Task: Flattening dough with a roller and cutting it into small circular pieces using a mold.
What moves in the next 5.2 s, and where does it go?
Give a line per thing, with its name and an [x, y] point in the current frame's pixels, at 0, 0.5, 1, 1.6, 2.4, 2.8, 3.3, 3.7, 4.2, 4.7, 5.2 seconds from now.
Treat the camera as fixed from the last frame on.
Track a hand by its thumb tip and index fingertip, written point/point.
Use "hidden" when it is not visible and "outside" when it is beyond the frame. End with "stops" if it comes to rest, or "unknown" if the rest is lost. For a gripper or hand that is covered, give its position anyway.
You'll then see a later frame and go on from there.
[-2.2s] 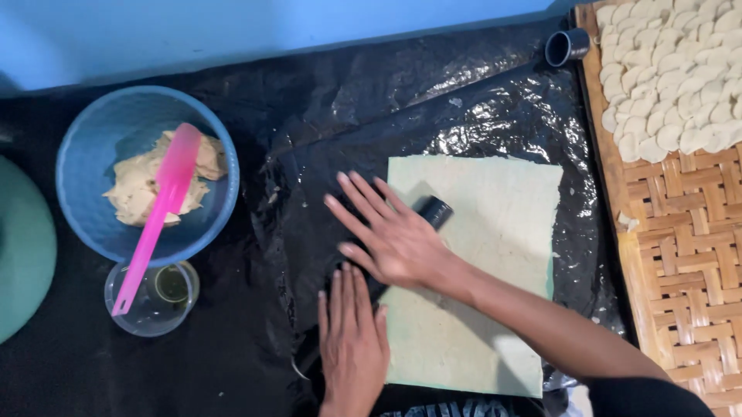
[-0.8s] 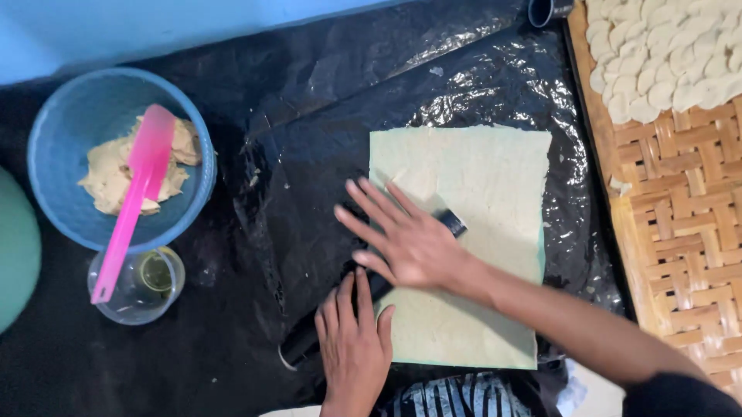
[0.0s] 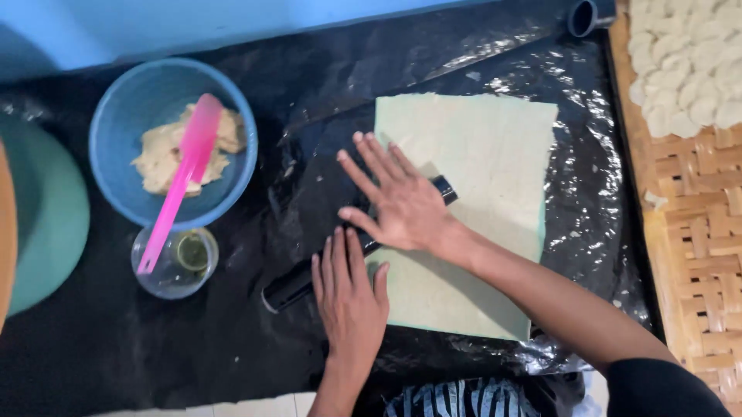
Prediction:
black pipe roller: [357, 244] [345, 244] [365, 253] [372, 260] [406, 283] [383, 251] [390, 272] [380, 239] [402, 270] [379, 232] [390, 254]
left hand: [386, 265]/[349, 231] [366, 254]/[347, 218] [398, 231]/[355, 199] [408, 266]/[384, 229] [425, 296]/[424, 261] [431, 222]/[388, 183] [440, 260]/[404, 226] [410, 181]/[365, 145] [412, 280]/[408, 251] [395, 202]/[355, 174] [421, 253]/[387, 221]
right hand: [342, 213]/[343, 149] [446, 203]/[437, 155] [396, 225]/[395, 174] [396, 200]/[395, 150] [428, 199]/[418, 154] [439, 230]/[441, 179] [453, 260]/[454, 216] [418, 183]/[420, 134] [469, 272]/[462, 229] [401, 201]/[397, 156] [433, 243]/[431, 197]

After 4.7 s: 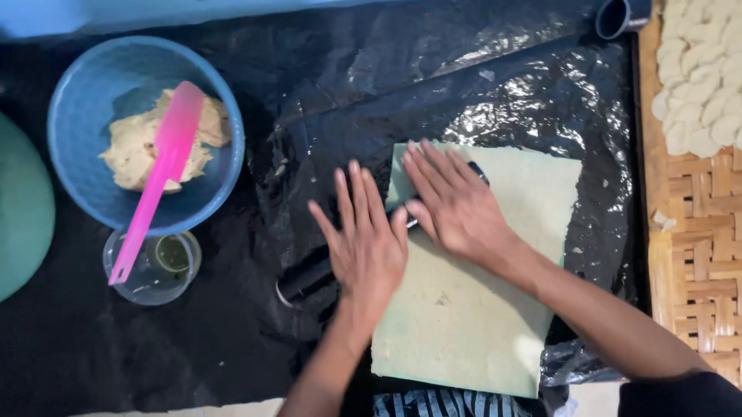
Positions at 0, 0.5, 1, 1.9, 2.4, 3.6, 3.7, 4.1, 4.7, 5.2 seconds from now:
black pipe roller: [381, 235] [392, 259] [354, 199] [366, 203] [293, 171] [311, 161] stops
left hand: [404, 207]/[361, 173] [427, 264]/[393, 227] [360, 140]/[312, 106] [400, 197]/[359, 163] [315, 183]/[272, 159] [397, 146]/[398, 137] [398, 145]/[398, 137] [398, 144]/[398, 135] stops
right hand: [410, 207]/[410, 157] [441, 255]/[444, 205] [370, 132]/[371, 76] [387, 144]/[387, 95] [587, 172]/[622, 141] [595, 150]/[593, 150] [592, 150]/[596, 150] [609, 169]/[612, 160] [611, 180]/[616, 172] [636, 180]/[641, 176]

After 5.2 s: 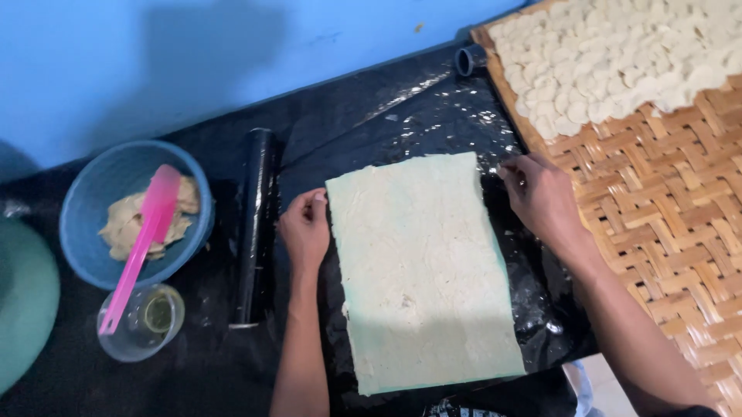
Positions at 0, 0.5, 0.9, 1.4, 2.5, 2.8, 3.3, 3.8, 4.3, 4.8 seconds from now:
small dark round mold: [470, 60] [470, 60] [470, 60] [470, 60] [470, 62] [486, 96] [495, 185] [506, 162] [363, 191] [354, 190]
left hand: [319, 195]/[321, 190] [320, 204]/[314, 197] [313, 206]/[316, 201] [318, 204]/[319, 201] [323, 200]/[320, 189] [324, 196]/[323, 187] [327, 195]/[328, 188] [330, 181]/[332, 178] [316, 177]/[317, 177] [315, 180]/[317, 177]
right hand: [500, 174]/[504, 172] [199, 216]/[200, 213] [199, 231]/[198, 225] [176, 258]/[172, 245] [472, 80]/[458, 46] [472, 108]/[483, 87] [491, 191]/[478, 167] [499, 166]/[506, 135] [357, 210]/[375, 179] [346, 207]/[359, 182]

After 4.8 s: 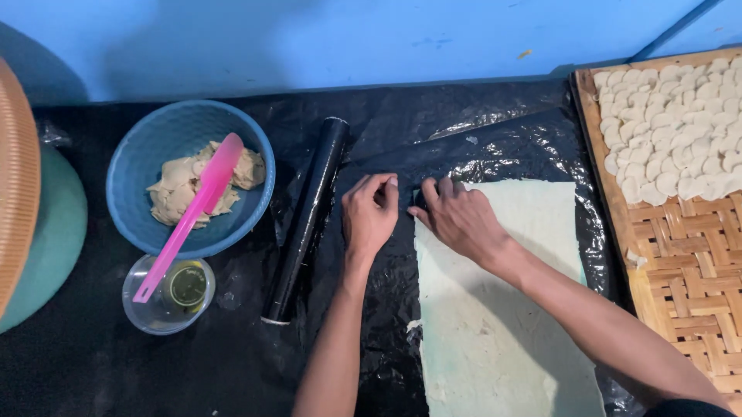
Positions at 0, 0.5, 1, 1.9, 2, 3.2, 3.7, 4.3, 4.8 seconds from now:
small dark round mold: [427, 199] [426, 197] [463, 196] [453, 197] [454, 194] [474, 194] [520, 191] [506, 195] [500, 191]
left hand: [392, 179]/[393, 177] [396, 184]/[400, 175] [400, 194]/[411, 187] [399, 195]/[412, 188] [400, 196]/[412, 188] [405, 193]/[408, 189] [405, 192]/[404, 192] stops
right hand: [412, 214]/[432, 192] [413, 214]/[430, 193] [452, 208]/[470, 178] [439, 208]/[455, 180] [441, 206]/[460, 181] [461, 204]/[483, 193] [504, 197]/[527, 182] [492, 205]/[516, 184] [482, 197]/[509, 193]

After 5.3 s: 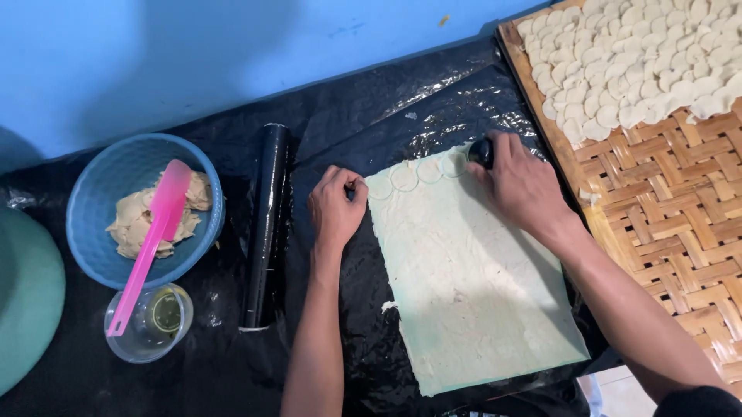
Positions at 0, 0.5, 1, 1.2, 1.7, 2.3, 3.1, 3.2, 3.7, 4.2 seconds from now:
small dark round mold: [482, 152] [478, 158] [491, 149] [516, 144] [502, 149] [502, 145] [377, 211] [377, 208] [391, 219] [386, 231]
right hand: [471, 162]/[496, 136] [462, 162]/[491, 161] [474, 158]/[501, 157] [503, 149]/[534, 127] [485, 154]/[517, 142] [483, 148]/[516, 143] [368, 226]/[386, 203] [367, 229]/[383, 206] [379, 233]/[396, 209] [372, 248]/[398, 228]

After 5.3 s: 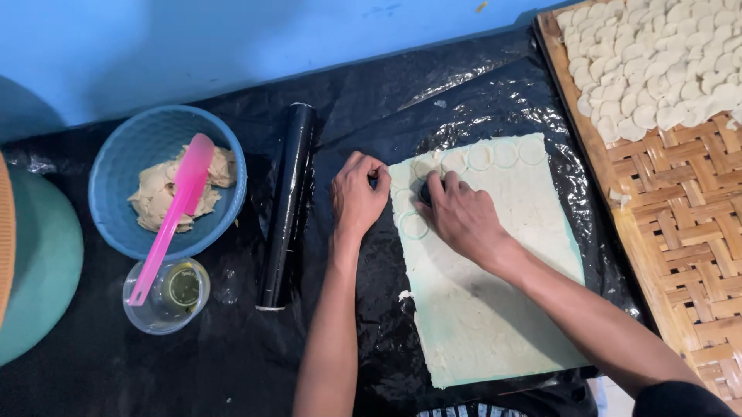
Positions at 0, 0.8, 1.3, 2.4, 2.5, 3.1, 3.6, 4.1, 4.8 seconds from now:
small dark round mold: [431, 191] [439, 189] [457, 188] [497, 182] [491, 183] [483, 178] [512, 170] [511, 173] [555, 162]
right hand: [418, 206]/[437, 186] [424, 200]/[443, 178] [444, 201]/[461, 176] [482, 193]/[504, 165] [478, 195]/[501, 170] [466, 188]/[488, 171] [495, 178]/[517, 167] [487, 174]/[517, 169] [535, 169]/[564, 155]

